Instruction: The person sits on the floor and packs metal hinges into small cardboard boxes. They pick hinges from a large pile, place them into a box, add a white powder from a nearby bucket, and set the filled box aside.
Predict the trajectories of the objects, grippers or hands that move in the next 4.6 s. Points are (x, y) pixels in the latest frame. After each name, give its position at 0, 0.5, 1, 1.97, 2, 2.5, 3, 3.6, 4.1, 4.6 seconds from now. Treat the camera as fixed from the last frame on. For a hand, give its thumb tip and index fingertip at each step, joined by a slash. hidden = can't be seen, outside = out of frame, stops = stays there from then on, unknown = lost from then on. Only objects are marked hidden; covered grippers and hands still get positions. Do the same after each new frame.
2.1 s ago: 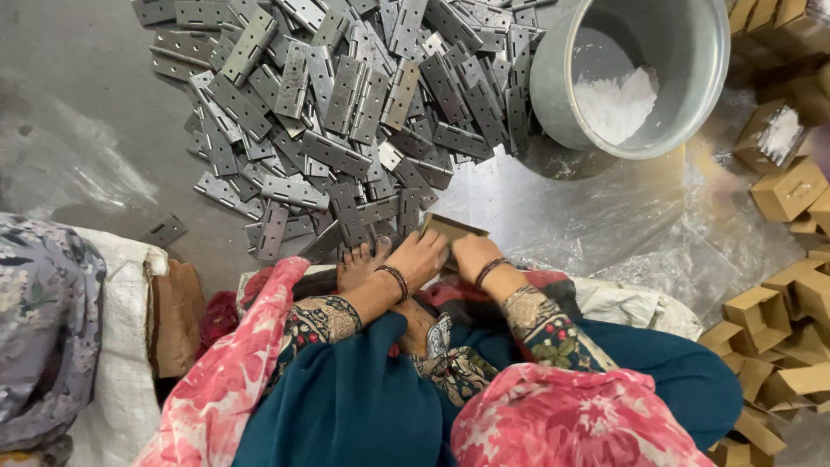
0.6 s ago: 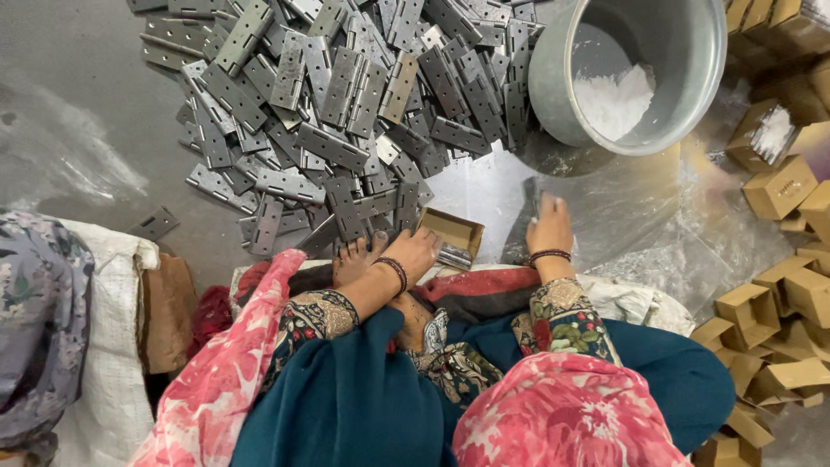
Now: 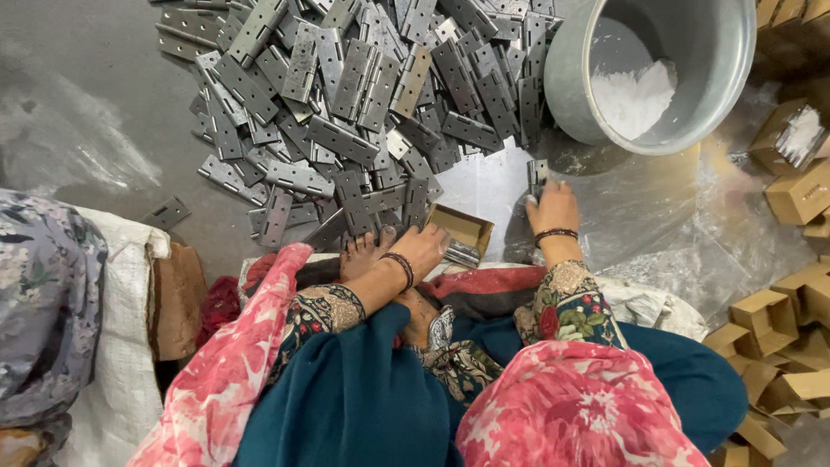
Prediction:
steel hinge: (472, 131) (472, 131) (459, 131) (453, 224) (455, 222) hidden hidden hidden hidden hidden
steel hinge: (498, 105) (498, 105) (498, 105) (498, 105) (498, 105) (498, 105) (491, 161) (455, 225) (445, 227) hidden
left hand: (432, 256)/(443, 239) (434, 254)/(442, 239) (429, 257)/(445, 231) (436, 252)/(445, 237) (434, 254)/(445, 238) (434, 252)/(455, 223) (438, 254)/(456, 228) (431, 257)/(448, 227) (432, 257)/(441, 240) (435, 252)/(448, 228)
right hand: (529, 201)/(547, 190) (461, 242)/(459, 236) (472, 150)/(469, 121) (471, 240)/(466, 227) (472, 240)/(465, 227) (472, 250)/(466, 229) (498, 183)/(514, 152) (488, 237)/(483, 219) (462, 251)/(461, 219) (461, 244)/(457, 228)

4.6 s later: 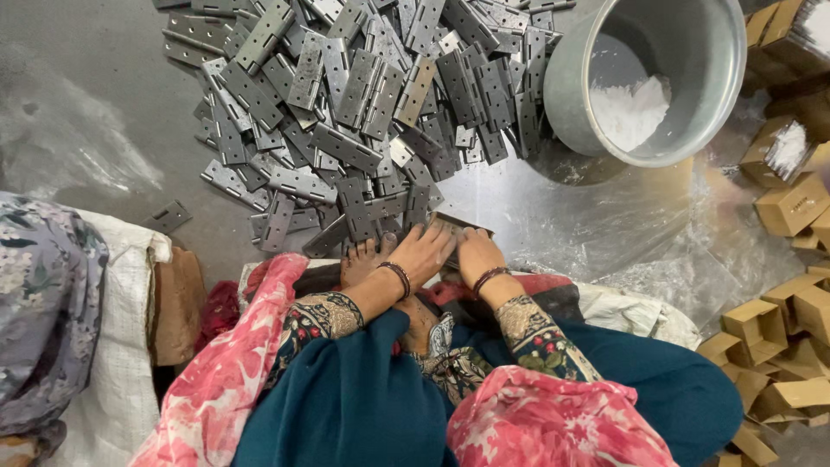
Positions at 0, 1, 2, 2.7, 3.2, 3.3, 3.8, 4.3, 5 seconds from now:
steel hinge: hidden (514, 208) (460, 227) hidden hidden hidden hidden hidden hidden
steel hinge: hidden (528, 124) (528, 124) (538, 214) (559, 208) (555, 214) (455, 223) (456, 224) hidden
left hand: (435, 259)/(448, 235) (431, 262)/(437, 247) (425, 267)/(427, 249) (427, 261)/(447, 229) (430, 261)/(439, 239) (431, 260)/(440, 238) (433, 259)/(438, 245) (436, 256)/(450, 232) (438, 262)/(448, 231)
right hand: (461, 251)/(456, 235) (523, 230)/(530, 223) (482, 226)/(481, 221) (538, 233)/(556, 212) (547, 224)/(562, 221) (548, 222)/(558, 220) (472, 246)/(465, 232) (471, 252)/(461, 229) (445, 264)/(471, 211)

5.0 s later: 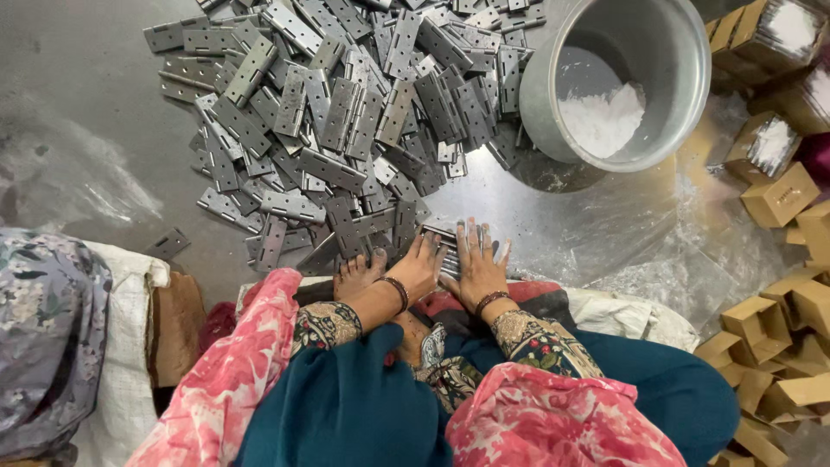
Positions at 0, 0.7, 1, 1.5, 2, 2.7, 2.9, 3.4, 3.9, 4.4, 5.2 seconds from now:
steel hinge: (440, 108) (440, 108) (434, 122) (504, 227) (450, 244) (458, 235) (461, 235) (464, 236) hidden hidden hidden
steel hinge: hidden hidden hidden (490, 178) (490, 178) (490, 178) (490, 178) (490, 178) (490, 178) (495, 196) (465, 242)
left hand: (433, 277)/(441, 247) (433, 280)/(452, 250) (435, 278)/(453, 243) (424, 280)/(444, 246) (428, 275)/(442, 246) (425, 278)/(432, 253) (422, 284)/(427, 261) (421, 284)/(429, 259) (428, 238)/(436, 220) (443, 242)/(444, 231) (438, 240)/(448, 229)
right hand: (440, 279)/(462, 226) (450, 158)/(455, 126) (447, 156)/(446, 127) (506, 242)/(514, 230) (468, 257)/(465, 242) (476, 244)/(478, 233) (477, 246)/(474, 237) (475, 249)/(473, 238) (491, 235)/(495, 222) (496, 220)/(517, 191) (464, 257)/(484, 223)

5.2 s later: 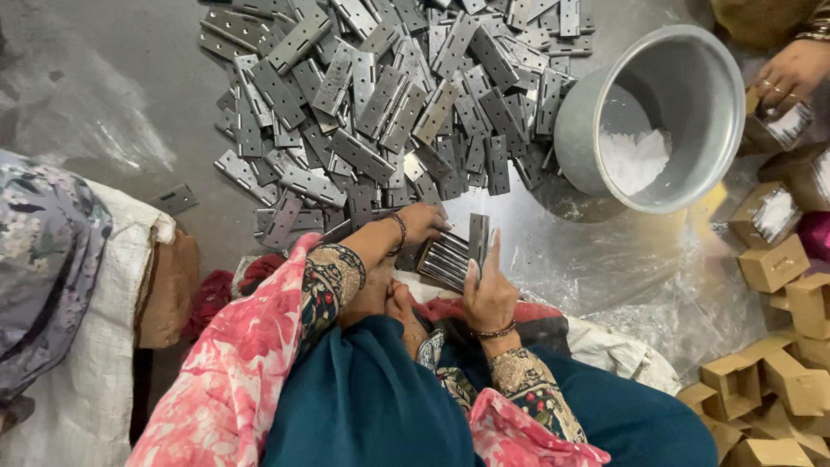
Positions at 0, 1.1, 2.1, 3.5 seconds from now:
steel hinge: (479, 243) (466, 243) (459, 244) hidden
left hand: (437, 236)/(448, 227) (441, 237)/(437, 230) (442, 235)/(442, 230) (407, 210)/(411, 199)
right hand: (469, 258)/(495, 227) (488, 276)/(492, 259) (472, 269)/(466, 248) (598, 217)/(600, 204)

